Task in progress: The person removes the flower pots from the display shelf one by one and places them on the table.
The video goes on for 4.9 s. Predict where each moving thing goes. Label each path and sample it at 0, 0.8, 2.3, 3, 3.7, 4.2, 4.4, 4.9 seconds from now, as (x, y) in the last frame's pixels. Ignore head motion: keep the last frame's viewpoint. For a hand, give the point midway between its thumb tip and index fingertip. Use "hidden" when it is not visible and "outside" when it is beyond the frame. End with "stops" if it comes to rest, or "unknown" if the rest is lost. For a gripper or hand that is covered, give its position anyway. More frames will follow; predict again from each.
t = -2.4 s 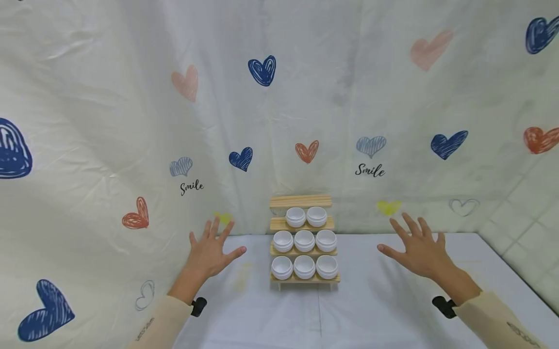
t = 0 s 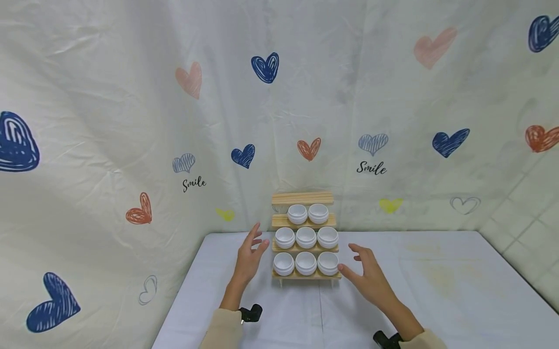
left hand: (271, 232) (278, 238) (284, 241) stops
right hand: (352, 255) (343, 261) (335, 262) (335, 262) (336, 262) (338, 262) (339, 263) (344, 263)

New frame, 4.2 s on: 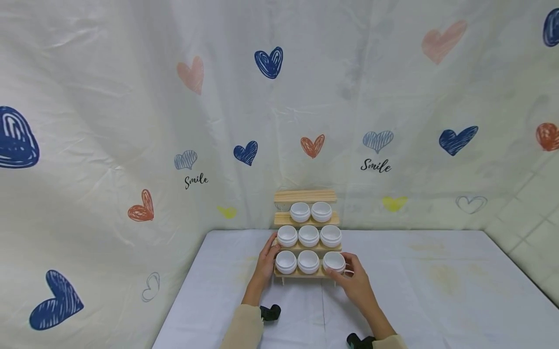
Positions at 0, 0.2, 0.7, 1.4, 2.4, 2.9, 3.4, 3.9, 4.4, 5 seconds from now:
small white flower pot: (334, 263) (335, 263) (340, 263) (349, 268) (362, 267) (365, 266) (366, 263) (363, 257) (362, 254) (359, 249)
right hand: (341, 261) (342, 262) (347, 262) (356, 266) (367, 265) (371, 265) (372, 261) (370, 257) (368, 254) (365, 248)

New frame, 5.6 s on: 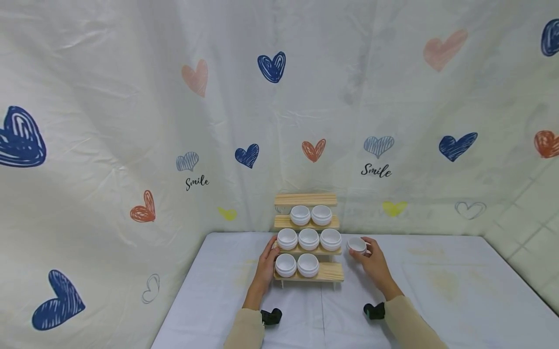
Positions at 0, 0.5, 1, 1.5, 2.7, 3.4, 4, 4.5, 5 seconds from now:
right hand: (364, 246) (363, 246) (363, 247) (363, 247) (362, 247) (366, 248) (374, 256) (365, 255) (342, 262)

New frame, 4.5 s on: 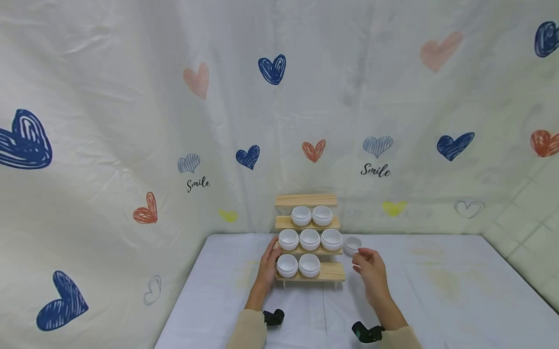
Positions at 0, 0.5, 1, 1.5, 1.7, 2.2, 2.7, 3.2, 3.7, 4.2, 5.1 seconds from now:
right hand: (365, 253) (343, 261) (329, 266) (321, 265) stops

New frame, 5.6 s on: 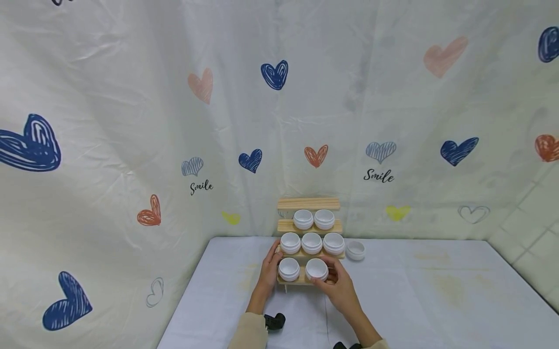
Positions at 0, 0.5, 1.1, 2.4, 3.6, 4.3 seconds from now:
small white flower pot: (317, 270) (321, 271) (324, 272) (339, 268) (355, 266) (362, 263)
right hand: (323, 269) (326, 271) (330, 272) (346, 267) (362, 265) (369, 263)

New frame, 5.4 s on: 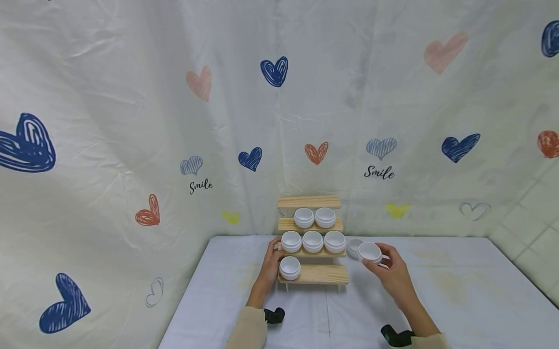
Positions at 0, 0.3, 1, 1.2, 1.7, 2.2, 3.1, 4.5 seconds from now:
small white flower pot: (369, 254) (371, 253) (378, 250) (380, 250) (383, 246) (382, 246) (380, 248) (378, 249)
right hand: (377, 252) (379, 251) (386, 249) (388, 249) (392, 246) (391, 246) stops

